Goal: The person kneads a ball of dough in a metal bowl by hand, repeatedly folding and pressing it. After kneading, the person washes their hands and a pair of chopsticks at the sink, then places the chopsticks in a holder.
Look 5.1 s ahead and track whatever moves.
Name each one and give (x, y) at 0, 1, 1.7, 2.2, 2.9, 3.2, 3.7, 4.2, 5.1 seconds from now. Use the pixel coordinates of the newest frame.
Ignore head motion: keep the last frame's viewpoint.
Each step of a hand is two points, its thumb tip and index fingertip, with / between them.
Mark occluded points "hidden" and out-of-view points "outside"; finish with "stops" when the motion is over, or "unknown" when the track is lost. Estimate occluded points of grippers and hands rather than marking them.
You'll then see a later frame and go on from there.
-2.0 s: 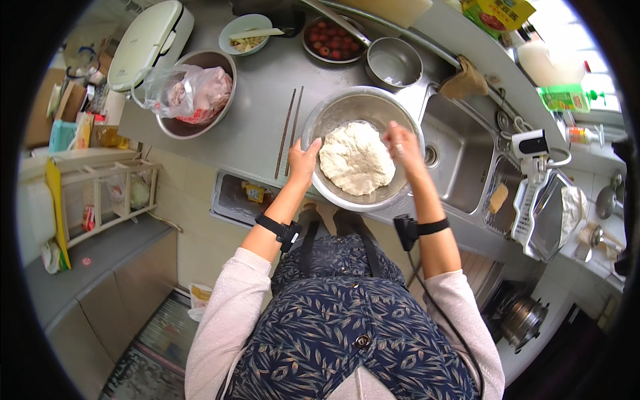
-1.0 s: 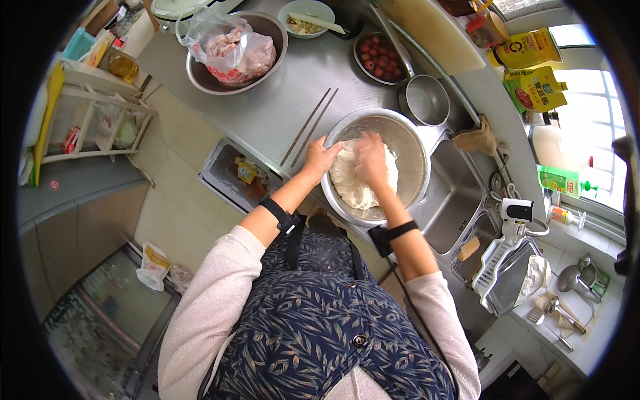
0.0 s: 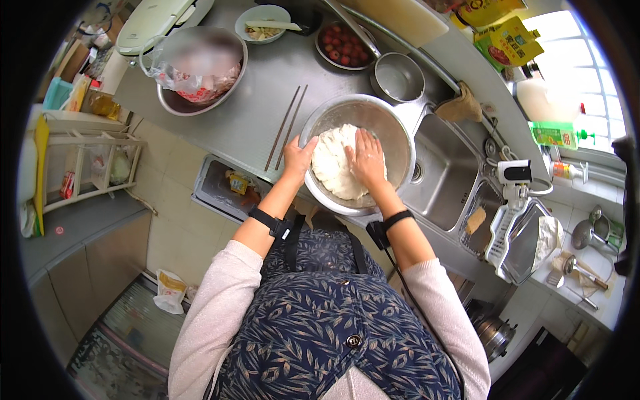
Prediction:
right hand: (350, 146)/(361, 132) (350, 156)/(354, 174) (337, 163)/(340, 189) (376, 142)/(373, 164) (346, 136)/(346, 159) (342, 141)/(351, 168) (321, 154)/(328, 174) (334, 153)/(336, 159) (348, 141)/(343, 140)

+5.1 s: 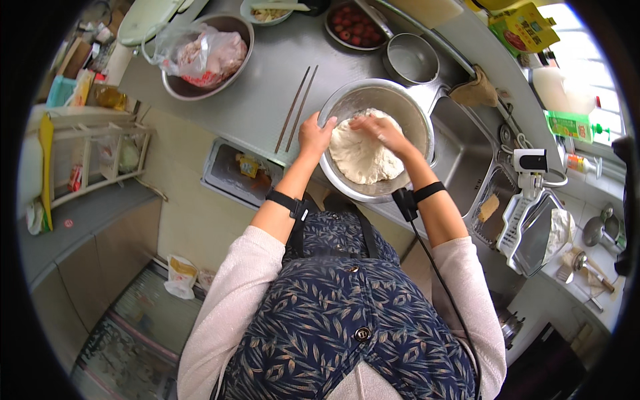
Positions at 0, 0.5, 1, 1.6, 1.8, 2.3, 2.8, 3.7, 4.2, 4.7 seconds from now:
right hand: (361, 122)/(356, 122) (406, 109)/(385, 113) (385, 146)/(383, 163) (390, 186)/(382, 188) (380, 175)/(371, 174) (358, 184)/(351, 181) (347, 179)/(342, 179) (339, 148)/(331, 142) (349, 125)/(343, 120) (353, 118)/(354, 106)

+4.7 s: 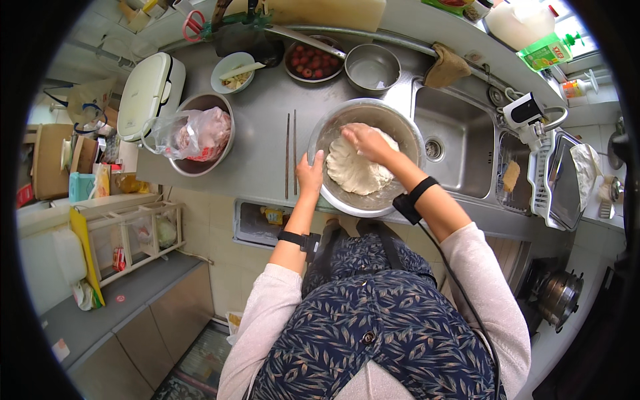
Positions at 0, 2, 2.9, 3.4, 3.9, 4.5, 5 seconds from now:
white dough ball: (361, 160) (356, 161) (351, 162) (359, 163) (357, 164) (350, 169) (350, 168)
left hand: (321, 151)/(318, 151) (313, 156)/(304, 153) (319, 156)/(305, 151) (321, 163)/(308, 153) (320, 165)/(306, 156) (316, 166)/(304, 155) (313, 166)/(303, 156)
right hand: (340, 145)/(338, 133) (358, 156)/(355, 173) (325, 158)/(323, 136) (352, 126)/(352, 134) (360, 144)/(373, 121) (339, 163)/(338, 136) (331, 169)/(329, 154)

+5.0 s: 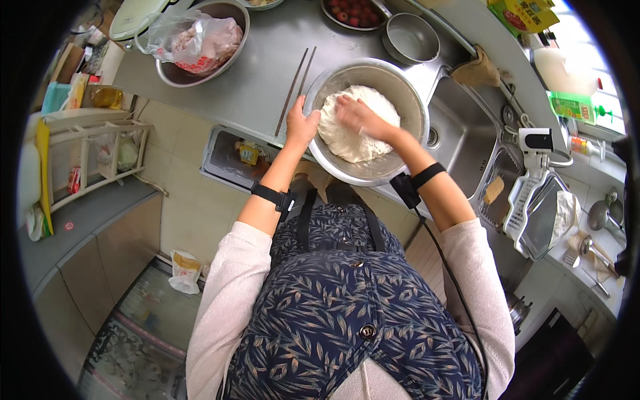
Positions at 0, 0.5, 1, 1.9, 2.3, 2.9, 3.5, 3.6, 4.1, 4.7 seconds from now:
right hand: (341, 118)/(339, 103) (353, 115)/(336, 131) (370, 129)/(371, 162) (393, 100)/(382, 108) (395, 81)/(380, 88) (350, 96)/(353, 95) (352, 107)/(355, 86) (392, 93)/(375, 88) (379, 104)/(388, 138) (353, 129)/(358, 152)

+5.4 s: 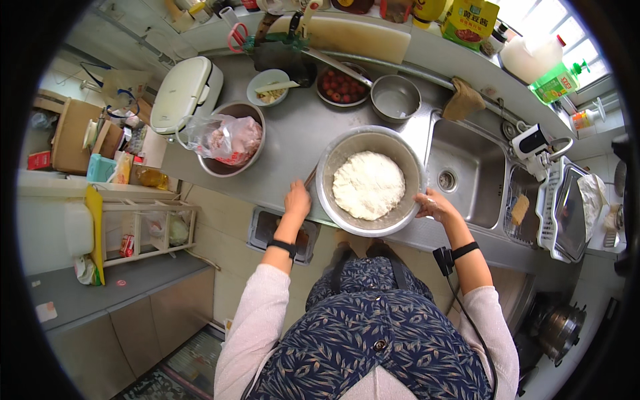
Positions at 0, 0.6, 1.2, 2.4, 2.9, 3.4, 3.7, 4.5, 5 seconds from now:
white dough ball: (368, 185) (329, 165) (328, 160) stops
large steel mixing bowl: (371, 181) (328, 159) stops
pair of brown chopsticks: (311, 177) (307, 161) (419, 143) (481, 205) (472, 196) (459, 191) (446, 191) (465, 195) (476, 197)
long-handled steel ladle: (395, 98) (395, 98) (395, 98) (454, 169) (460, 176) (466, 171) (473, 166) (489, 161) (459, 181)
left hand: (302, 191)/(299, 187) (300, 187)/(311, 191) (410, 171)/(411, 162) (437, 185)/(431, 168) (446, 188)/(439, 173) (450, 189)/(437, 171) (451, 182)/(444, 163) (464, 164)/(467, 144) (444, 195)/(440, 184)
right hand: (414, 195)/(413, 194) (377, 161)/(373, 169) (405, 154)/(398, 156) (483, 205)/(477, 205) (475, 191)/(472, 194) (461, 185)/(458, 186) (455, 175)/(454, 179) (449, 164)/(449, 163) (481, 188)/(476, 186)

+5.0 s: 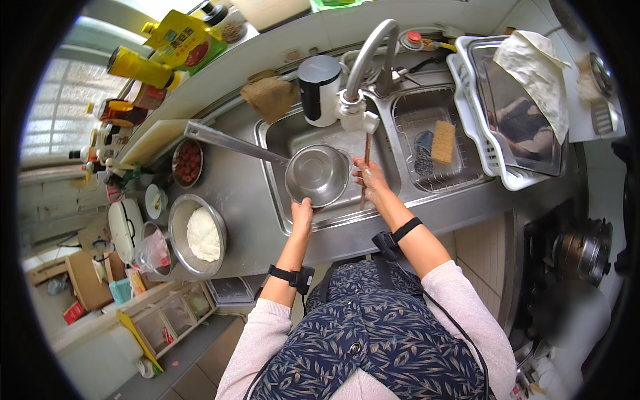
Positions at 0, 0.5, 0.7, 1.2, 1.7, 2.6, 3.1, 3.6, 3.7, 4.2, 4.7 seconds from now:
pair of brown chopsticks: (366, 169) (440, 153) (471, 163) (483, 150) (419, 141) (341, 146) (334, 157) (332, 159) (333, 160) (340, 152) (341, 141)
long-handled steel ladle: (317, 176) (391, 182) (418, 204) (438, 165) (438, 151) stops
left hand: (309, 201)/(306, 188) (380, 207)/(386, 203) (399, 222)/(399, 207) (417, 170)/(421, 171) (399, 153)/(403, 161) (345, 152)/(351, 152) (341, 162)/(345, 163) (341, 165)/(344, 165) (341, 167)/(344, 167) (345, 159)/(352, 160) (344, 144)/(352, 143)
right hand: (358, 160)/(354, 160) (428, 163)/(426, 161) (458, 171)/(454, 171) (481, 163)/(472, 163) (423, 141)/(415, 141) (422, 79)/(418, 78) (406, 89)/(416, 88) (364, 126)/(366, 122) (361, 136)/(369, 103) (422, 85)/(425, 76) (423, 81)/(421, 78)

